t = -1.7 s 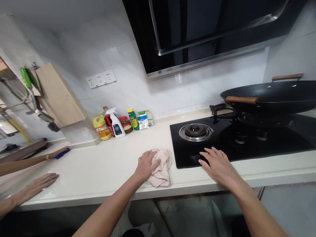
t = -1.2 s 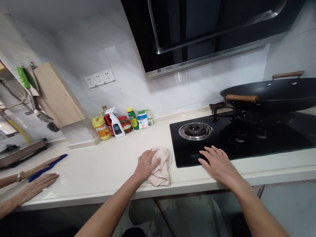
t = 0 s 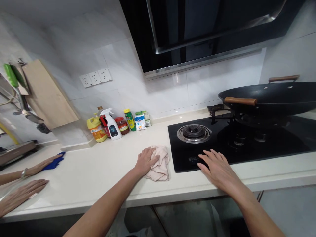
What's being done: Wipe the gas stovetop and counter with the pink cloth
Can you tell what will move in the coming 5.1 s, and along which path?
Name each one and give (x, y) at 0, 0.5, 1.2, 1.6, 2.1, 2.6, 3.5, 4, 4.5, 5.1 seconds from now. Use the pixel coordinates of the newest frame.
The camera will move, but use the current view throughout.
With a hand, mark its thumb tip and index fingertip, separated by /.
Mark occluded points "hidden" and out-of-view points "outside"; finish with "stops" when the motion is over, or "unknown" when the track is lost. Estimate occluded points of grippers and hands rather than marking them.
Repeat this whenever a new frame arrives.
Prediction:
pink cloth: (158, 163) (164, 141) (169, 166) (164, 192) (157, 188) (164, 165) (171, 141) (210, 158) (205, 146) (211, 135)
left hand: (157, 157)/(157, 150) (164, 136)/(161, 133) (169, 161)/(166, 152) (158, 177)/(162, 166) (149, 145)/(151, 145) (153, 151)/(154, 149) (150, 152)/(151, 152) (151, 152)/(152, 152) (151, 153)/(153, 153) (153, 155)/(155, 154)
right hand: (200, 164)/(200, 156) (197, 165)/(198, 157) (200, 166)/(200, 157) (189, 167)/(186, 159) (157, 177)/(152, 177) unknown

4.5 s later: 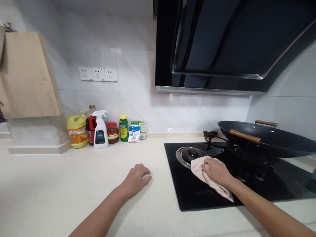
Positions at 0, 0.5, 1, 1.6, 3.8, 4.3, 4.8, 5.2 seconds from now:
pink cloth: (208, 175) (211, 162) (198, 147) (171, 152) (185, 189) (206, 175) (211, 190) (217, 171)
right hand: (206, 166)/(206, 167) (208, 152)/(207, 153) (191, 145)/(192, 143) (165, 153)/(165, 151) (180, 198)/(176, 184) (199, 175)/(199, 169) (206, 192)/(206, 186) (211, 167)/(210, 164)

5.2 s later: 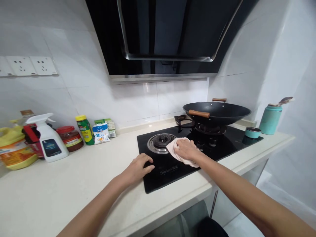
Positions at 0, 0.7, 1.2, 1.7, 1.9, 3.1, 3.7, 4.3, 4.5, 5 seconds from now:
pink cloth: (182, 151) (181, 137) (182, 133) (184, 146) (185, 153) (223, 154) (211, 163) (182, 159) (178, 152) (176, 154)
left hand: (153, 167)/(153, 165) (154, 169)/(157, 164) (153, 170)/(156, 164) (153, 170)/(156, 164) (153, 170)/(156, 164) (153, 170)/(156, 164) (153, 170)/(156, 164) (153, 171)/(156, 165) (153, 172)/(157, 165) (153, 172)/(156, 160)
right hand: (176, 149)/(177, 147) (174, 136)/(176, 132) (177, 131)/(179, 130) (178, 143)/(179, 141) (180, 152)/(181, 150) (221, 147)/(220, 150) (205, 158)/(207, 159) (177, 155)/(177, 155) (173, 145)/(173, 146) (170, 151)/(170, 151)

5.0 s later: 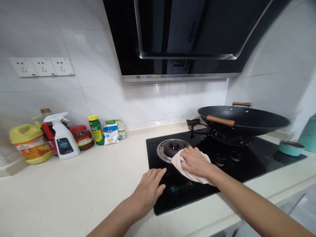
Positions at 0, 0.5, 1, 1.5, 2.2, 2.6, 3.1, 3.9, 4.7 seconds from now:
pink cloth: (190, 165) (163, 169) (159, 190) (134, 169) (142, 192) (129, 175) (139, 186) (128, 177) (140, 190)
left hand: (164, 186)/(168, 171) (163, 181)/(158, 158) (165, 186)/(156, 162) (137, 164)/(130, 155) (148, 172)/(144, 171) (132, 161)/(124, 157) (145, 171)/(140, 166) (131, 163)/(125, 161) (150, 175)/(145, 168)
right hand: (183, 161)/(183, 161) (154, 163)/(154, 164) (157, 160)/(155, 153) (160, 164)/(158, 160) (158, 162)/(157, 160) (158, 165)/(157, 162) (158, 168)/(157, 164) stops

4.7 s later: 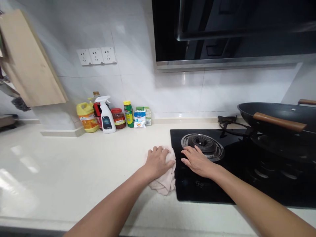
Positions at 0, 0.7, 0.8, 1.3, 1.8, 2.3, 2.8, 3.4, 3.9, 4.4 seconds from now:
pink cloth: (163, 171) (163, 171) (163, 171) (163, 170) (163, 149) (164, 165) (164, 184) (134, 162) (165, 199) (129, 191)
left hand: (173, 161)/(168, 154) (172, 161)/(168, 153) (172, 161)/(168, 154) (172, 160)/(168, 153) (171, 140)/(166, 137) (171, 156)/(167, 149) (171, 172)/(170, 162) (139, 151)/(134, 148) (173, 184)/(170, 171) (131, 176)/(132, 165)

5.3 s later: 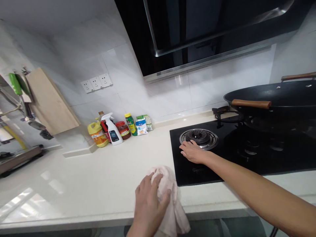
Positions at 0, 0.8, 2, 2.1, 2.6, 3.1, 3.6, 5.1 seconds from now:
pink cloth: (167, 201) (163, 195) (151, 153) (150, 153) (152, 156) (166, 168) stops
left hand: (165, 191)/(163, 177) (162, 182)/(162, 170) (151, 146)/(147, 144) (149, 146)/(144, 144) (153, 149)/(148, 146) (171, 161)/(167, 153) stops

